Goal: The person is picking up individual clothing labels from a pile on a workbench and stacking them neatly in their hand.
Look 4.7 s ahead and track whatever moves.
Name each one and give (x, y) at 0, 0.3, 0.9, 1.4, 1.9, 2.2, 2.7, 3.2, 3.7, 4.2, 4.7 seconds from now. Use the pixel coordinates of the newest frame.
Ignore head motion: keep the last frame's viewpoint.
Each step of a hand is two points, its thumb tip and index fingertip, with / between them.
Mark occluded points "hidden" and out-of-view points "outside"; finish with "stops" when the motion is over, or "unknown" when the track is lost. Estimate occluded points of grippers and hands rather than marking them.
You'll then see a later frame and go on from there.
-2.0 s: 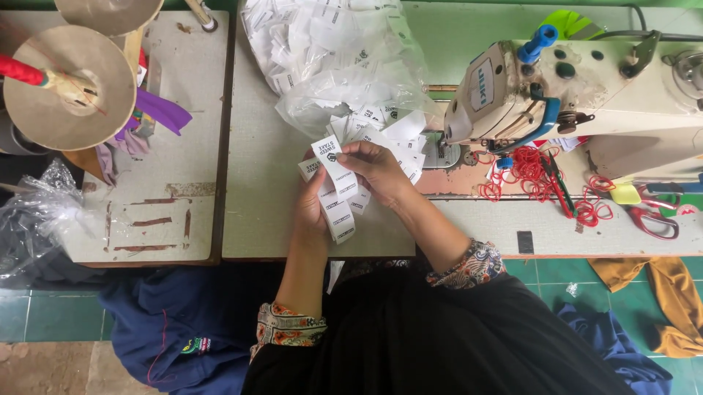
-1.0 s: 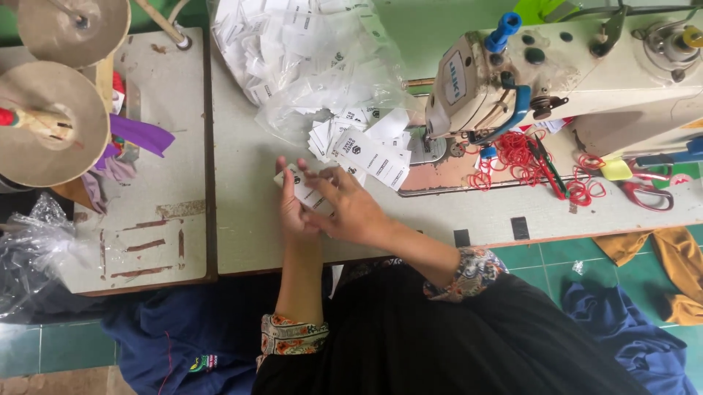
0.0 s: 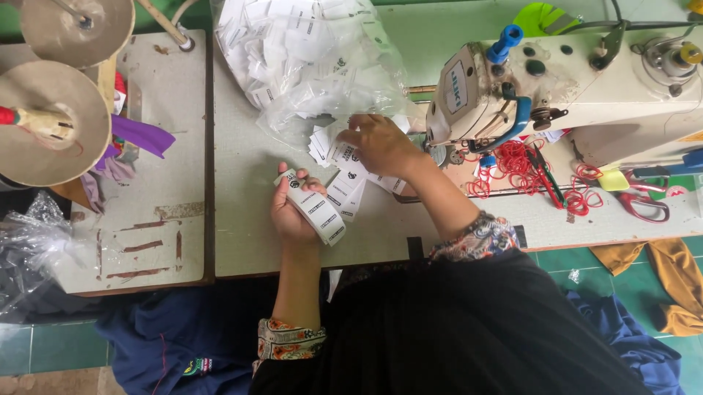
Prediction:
white clothing label: (371, 165) (373, 167) (314, 204) hidden hidden hidden hidden hidden hidden hidden hidden
white clothing label: hidden hidden hidden (371, 167) (372, 167) (371, 169) (334, 198) (322, 210) hidden hidden hidden
white clothing label: hidden hidden hidden hidden hidden hidden hidden hidden (363, 161) (373, 168) (315, 206)
left hand: (284, 180)/(283, 165) (286, 179)/(286, 164) (271, 177)/(292, 162) (289, 175)/(292, 162) (292, 175)/(292, 163) (292, 175)/(292, 162) (293, 171)/(298, 160) stops
right hand: (359, 150)/(344, 143) (357, 152)/(348, 151) (301, 176)/(296, 180) (353, 142)/(339, 140) (353, 148)/(337, 144) (352, 150)/(337, 148) (330, 163)/(326, 164) (324, 150)/(318, 146) (362, 160)/(359, 145) (360, 152)/(350, 150) (304, 179)/(299, 179)

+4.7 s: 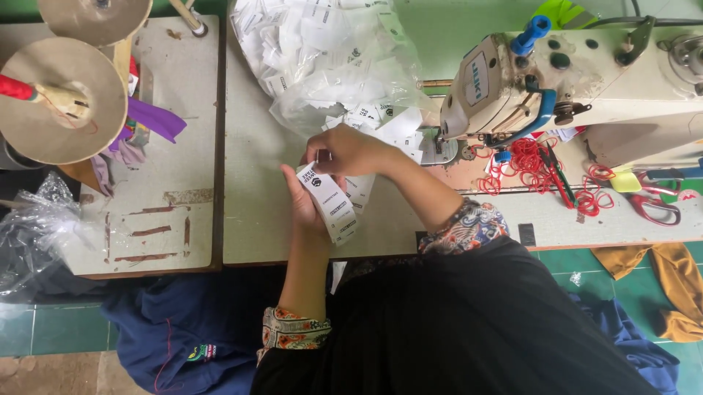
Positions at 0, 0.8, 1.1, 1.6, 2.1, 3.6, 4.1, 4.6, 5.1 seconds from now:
stack of white clothing labels: (330, 205) (318, 191) stops
white clothing label: hidden (377, 150) (377, 150) (377, 150) (363, 150) (309, 186) hidden hidden hidden
white clothing label: hidden hidden hidden hidden hidden (379, 153) (379, 153) (341, 171) (315, 189)
left hand: (286, 166)/(312, 153) (285, 165)/(288, 154) (281, 165)/(288, 152) (282, 164)/(293, 150) (283, 164)/(294, 150) (278, 168)/(287, 152) stops
right hand: (318, 167)/(312, 167) (321, 220)/(311, 189) (368, 146)/(373, 137) (367, 147)/(373, 134) (368, 148)/(366, 137) (299, 179)/(307, 175) (377, 155)/(380, 142) (341, 162)/(334, 146) (308, 189)/(312, 171)

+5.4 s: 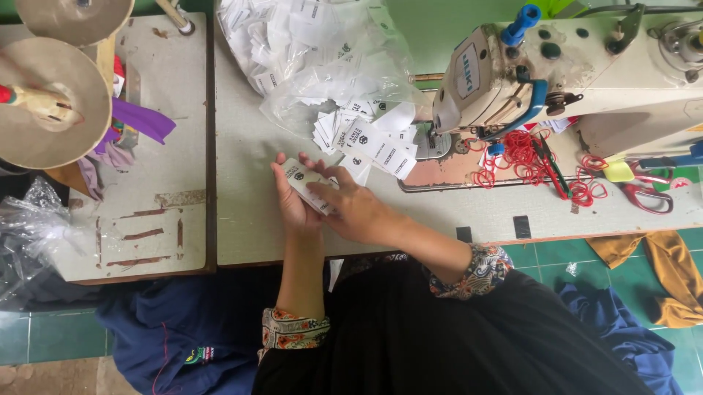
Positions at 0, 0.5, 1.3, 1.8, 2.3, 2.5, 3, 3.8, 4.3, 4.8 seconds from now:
white clothing label: (380, 149) (380, 149) (380, 149) (355, 151) (308, 190) (301, 187) (304, 185) hidden hidden hidden
right hand: (328, 214)/(310, 186) (373, 144)/(377, 132) (371, 146)/(374, 135) (356, 151)/(358, 145) (301, 181)/(306, 159) (296, 198)/(303, 164) (326, 216)/(301, 185) (359, 190)/(349, 169) (367, 153)/(371, 140) (370, 145)/(370, 140)

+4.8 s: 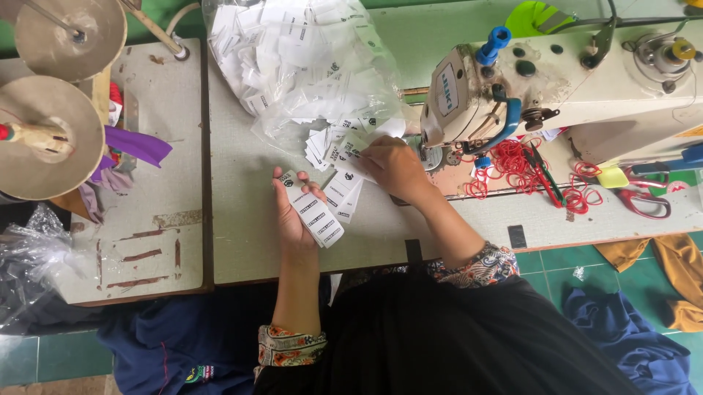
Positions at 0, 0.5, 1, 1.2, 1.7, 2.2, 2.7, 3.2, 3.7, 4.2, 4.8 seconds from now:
white clothing label: (364, 159) (345, 164) (295, 198) (299, 206) (302, 206) (306, 209) hidden hidden hidden hidden hidden
white clothing label: hidden hidden (366, 163) (366, 163) (366, 163) (366, 163) (366, 163) (366, 163) (366, 163) (362, 160) (295, 199)
right hand: (361, 161)/(361, 156) (348, 163)/(348, 164) (289, 199)/(286, 191) (300, 224)/(286, 194) (314, 213)/(300, 200) (317, 213)/(303, 210) (364, 160)/(360, 151) (358, 167)/(362, 151) (358, 163)/(364, 152) (365, 159)/(364, 154) (295, 201)/(294, 199)

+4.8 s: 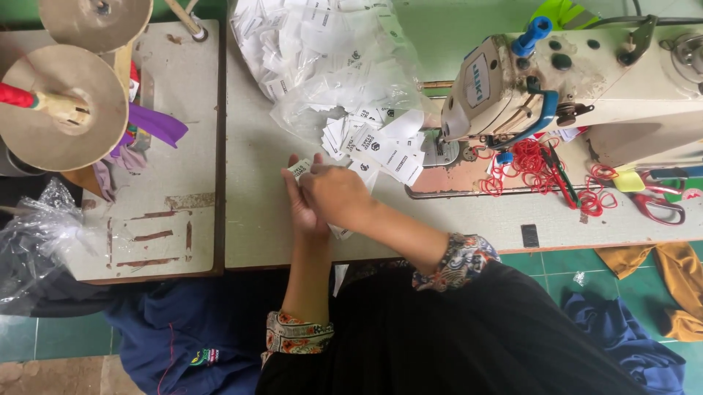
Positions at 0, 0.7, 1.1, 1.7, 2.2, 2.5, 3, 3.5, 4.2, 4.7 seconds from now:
white clothing label: (389, 156) (389, 156) (384, 150) (352, 182) (341, 183) (343, 187) (327, 194) (328, 196) (319, 193) (320, 186)
left hand: (284, 175)/(294, 158) (291, 171)/(300, 158) (290, 171)/(300, 159) (295, 168)/(303, 155) (310, 167)/(300, 158) (315, 166)/(301, 156) (292, 167)/(298, 155) (289, 167)/(299, 153) (274, 173)/(288, 160) (282, 172)/(289, 156)
right hand: (310, 189)/(309, 187) (373, 155)/(376, 146) (372, 153)/(376, 145) (334, 166)/(339, 171) (333, 169)/(328, 155) (336, 179)/(334, 175) (321, 169)/(320, 170) (316, 170)/(313, 173) (348, 231)/(316, 183) (348, 221)/(308, 200)

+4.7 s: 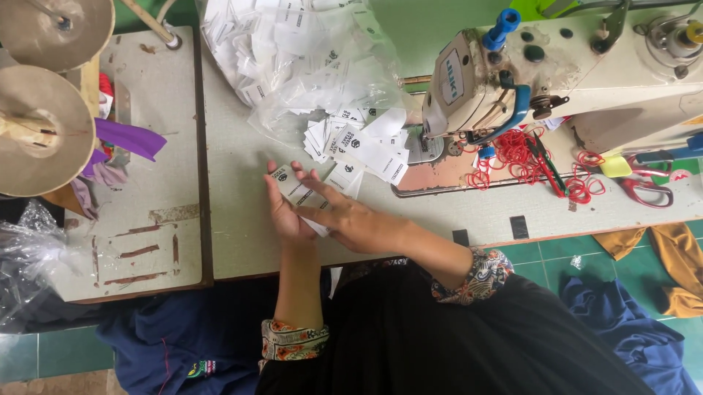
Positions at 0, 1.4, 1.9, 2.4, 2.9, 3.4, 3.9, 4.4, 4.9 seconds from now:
stack of white clothing labels: (303, 197) (310, 203) (304, 203) (313, 204) (312, 203) (310, 203) (314, 202) (322, 215) (322, 212)
white clothing label: (372, 155) (363, 156) (294, 192) (311, 201) hidden hidden hidden hidden hidden
white clothing label: hidden hidden (368, 155) (368, 155) (368, 155) (368, 155) (372, 160) (315, 198) (318, 206)
left hand: (266, 179)/(273, 161) (278, 176)/(277, 161) (276, 174)/(281, 160) (276, 177)/(279, 163) (274, 178)/(276, 162) (274, 179)/(278, 162) (279, 175)/(284, 159) (284, 173)/(301, 158) (293, 171)/(307, 168)
right hand: (332, 227)/(289, 208) (362, 149)/(362, 149) (291, 183)/(299, 189) (329, 167)/(327, 165) (362, 157)/(363, 149) (365, 150)/(347, 139) (358, 145)/(350, 145) (298, 175)/(296, 176) (295, 168)/(290, 164)

